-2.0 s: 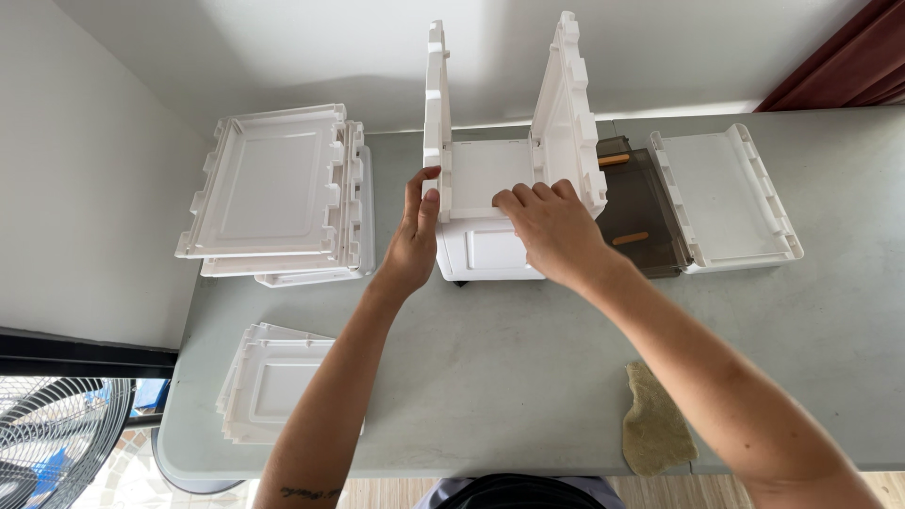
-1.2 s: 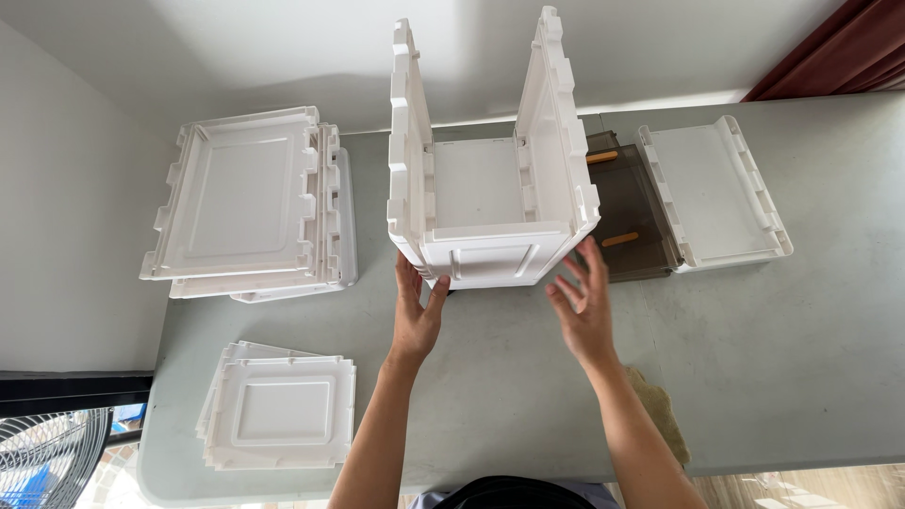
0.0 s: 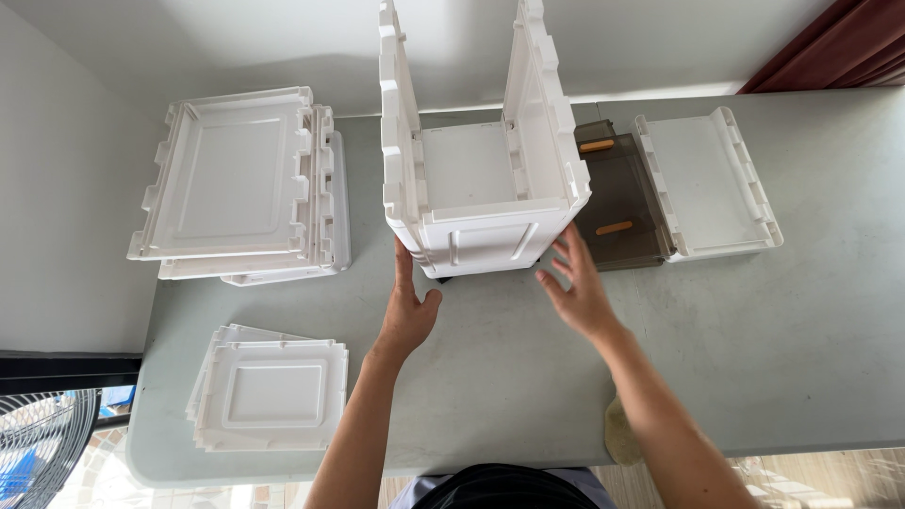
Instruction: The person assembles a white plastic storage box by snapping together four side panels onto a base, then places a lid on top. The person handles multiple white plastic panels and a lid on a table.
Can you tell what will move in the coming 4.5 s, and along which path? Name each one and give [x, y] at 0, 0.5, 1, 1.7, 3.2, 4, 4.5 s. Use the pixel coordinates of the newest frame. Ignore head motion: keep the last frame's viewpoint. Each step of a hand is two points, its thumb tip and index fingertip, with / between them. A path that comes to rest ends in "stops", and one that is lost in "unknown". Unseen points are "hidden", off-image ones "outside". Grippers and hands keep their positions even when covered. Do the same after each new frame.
white plastic storage box frame on wheels: [478, 177] [489, 179] [491, 182] [467, 202] [456, 205] [459, 221] [465, 226]
left hand: [429, 295]/[395, 232] [437, 284]/[390, 219] [435, 275]/[392, 217] [410, 245]/[346, 224] [365, 273]/[367, 249] [389, 267]/[318, 250] [504, 283]/[422, 251]
right hand: [535, 271]/[567, 215] [589, 217]/[592, 127] [586, 224]/[571, 174] [510, 288]/[490, 246] [585, 227]/[562, 208] [576, 182]/[561, 145] [590, 181]/[572, 163]

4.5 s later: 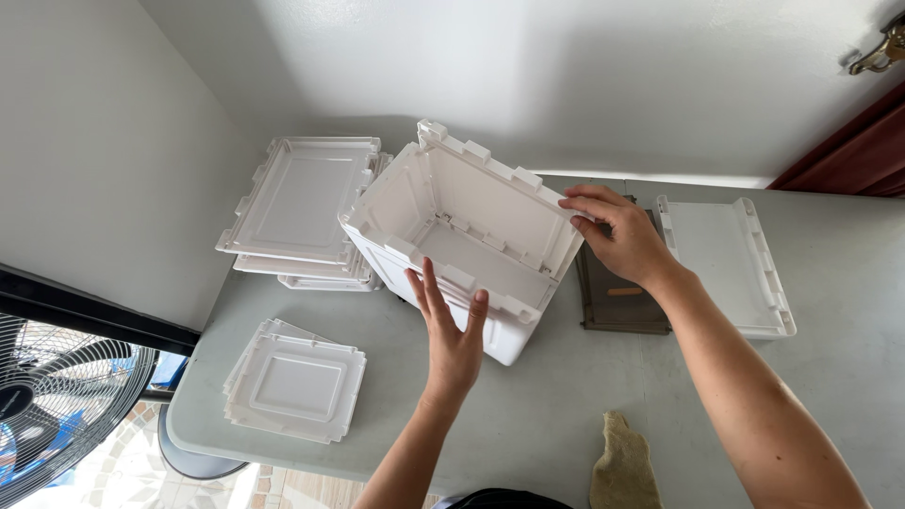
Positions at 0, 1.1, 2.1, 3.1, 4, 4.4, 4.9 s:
white plastic storage box frame on wheels: [464, 243] [464, 256] [461, 262] [457, 284] [457, 267] [454, 260] [460, 264]
left hand: [485, 292]/[424, 257] [402, 264]/[385, 210] [484, 237]/[486, 225] [501, 252]/[503, 220] [490, 227]/[498, 206] [458, 193]/[461, 168] [399, 254]/[383, 194]
right hand: [572, 221]/[559, 205] [561, 312]/[548, 301] [557, 179]/[536, 187] [533, 213]/[526, 217] [553, 183]/[541, 184] [521, 199]/[541, 170] [523, 258]/[544, 189]

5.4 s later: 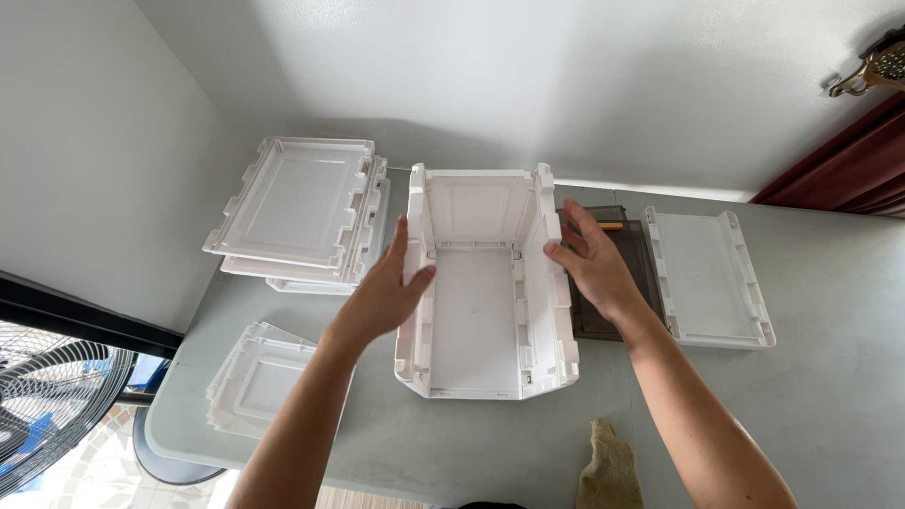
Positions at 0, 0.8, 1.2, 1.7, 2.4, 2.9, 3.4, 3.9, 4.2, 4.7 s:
white plastic storage box frame on wheels: [481, 283] [481, 288] [483, 283] [486, 280] [484, 282] [484, 283] [481, 278] [485, 275] [485, 278] [494, 262]
left hand: [432, 267]/[397, 214] [428, 212]/[405, 171] [437, 202]/[412, 156] [434, 205]/[429, 157] [429, 216]/[442, 172] [431, 213]/[444, 174] [432, 192]/[412, 155] [442, 316]/[414, 262] [440, 319]/[416, 268] [444, 295]/[423, 242]
right hand: [546, 245]/[567, 200] [535, 228]/[548, 180] [535, 222]/[552, 170] [542, 216]/[547, 160] [538, 216]/[525, 172] [539, 215]/[526, 172] [526, 206]/[534, 163] [551, 301]/[567, 252] [539, 324]/[553, 270] [545, 297]/[559, 245]

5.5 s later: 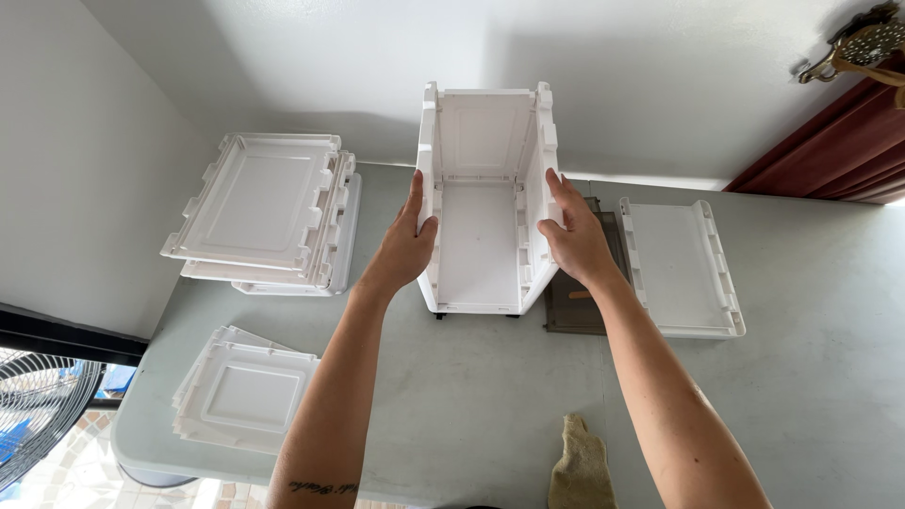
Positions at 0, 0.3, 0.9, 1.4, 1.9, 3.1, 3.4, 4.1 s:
small white plastic panel: [252, 396] [252, 396] [252, 396] [252, 396] [252, 396] [304, 364] [301, 378] [294, 385]
left hand: [433, 221]/[414, 173] [441, 203]/[415, 169] [398, 293]/[389, 248] [299, 356]/[293, 317] [240, 401]/[233, 382] [293, 404]/[263, 402] [269, 385]/[232, 386] [284, 374]/[260, 361]
right hand: [543, 224]/[552, 171] [535, 210]/[549, 165] [567, 261]/[571, 228] [526, 331]/[525, 315] [384, 364]/[374, 347] [360, 360]/[362, 337] [378, 355]/[383, 333] [407, 361]/[410, 343]

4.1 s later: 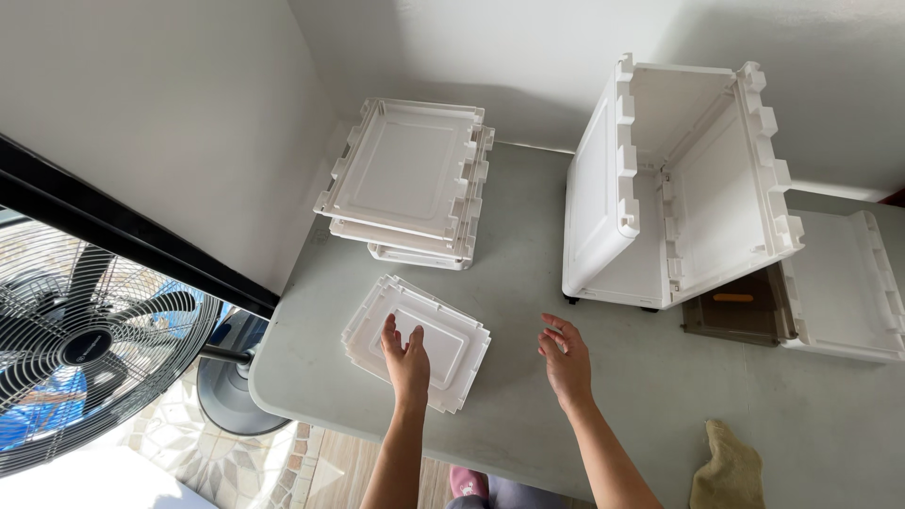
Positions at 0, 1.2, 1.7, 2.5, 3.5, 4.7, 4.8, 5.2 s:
white plastic tray-shaped lid: [841, 283] [841, 283] [841, 283] [840, 278] [879, 262] [766, 253] [808, 266] [826, 281]
left hand: [418, 330]/[392, 316] [503, 373]/[503, 358] [603, 393]/[597, 377] [661, 376]/[650, 361] [700, 364]/[683, 348] [750, 236]/[759, 246] [767, 240]/[771, 262] [821, 304]/[788, 305]
right hand: [543, 334]/[543, 317] [638, 401]/[634, 384] [744, 422]/[734, 404] [828, 362]/[830, 337] [881, 352]/[869, 336] [888, 376]/[889, 368] [899, 375]/[898, 365] outside

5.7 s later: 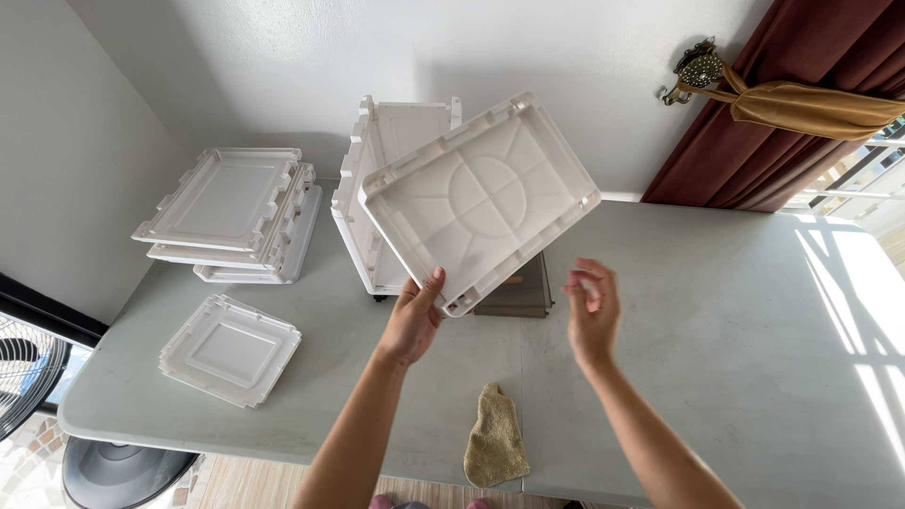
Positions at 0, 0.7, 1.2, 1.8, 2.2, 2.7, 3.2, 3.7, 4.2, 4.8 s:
white plastic tray-shaped lid: [482, 199] [490, 186] [403, 136] [392, 135] [395, 139] [396, 142] [381, 132] [372, 129] [372, 131] [377, 137]
left hand: [437, 269]/[451, 263] [434, 275]/[456, 252] [331, 156]/[336, 143] [351, 166]/[338, 140] [352, 166]/[342, 145] [353, 170]/[345, 150] [341, 176]/[330, 154] [350, 224]/[337, 189] stops
right hand: [570, 278]/[575, 261] [525, 251]/[530, 238] [461, 179]/[477, 159] [449, 167]/[460, 153] [450, 161]/[460, 149] [448, 160]/[459, 148] [436, 158]/[469, 139] [419, 224]/[448, 178] [432, 221]/[443, 184] [438, 227]/[451, 191]

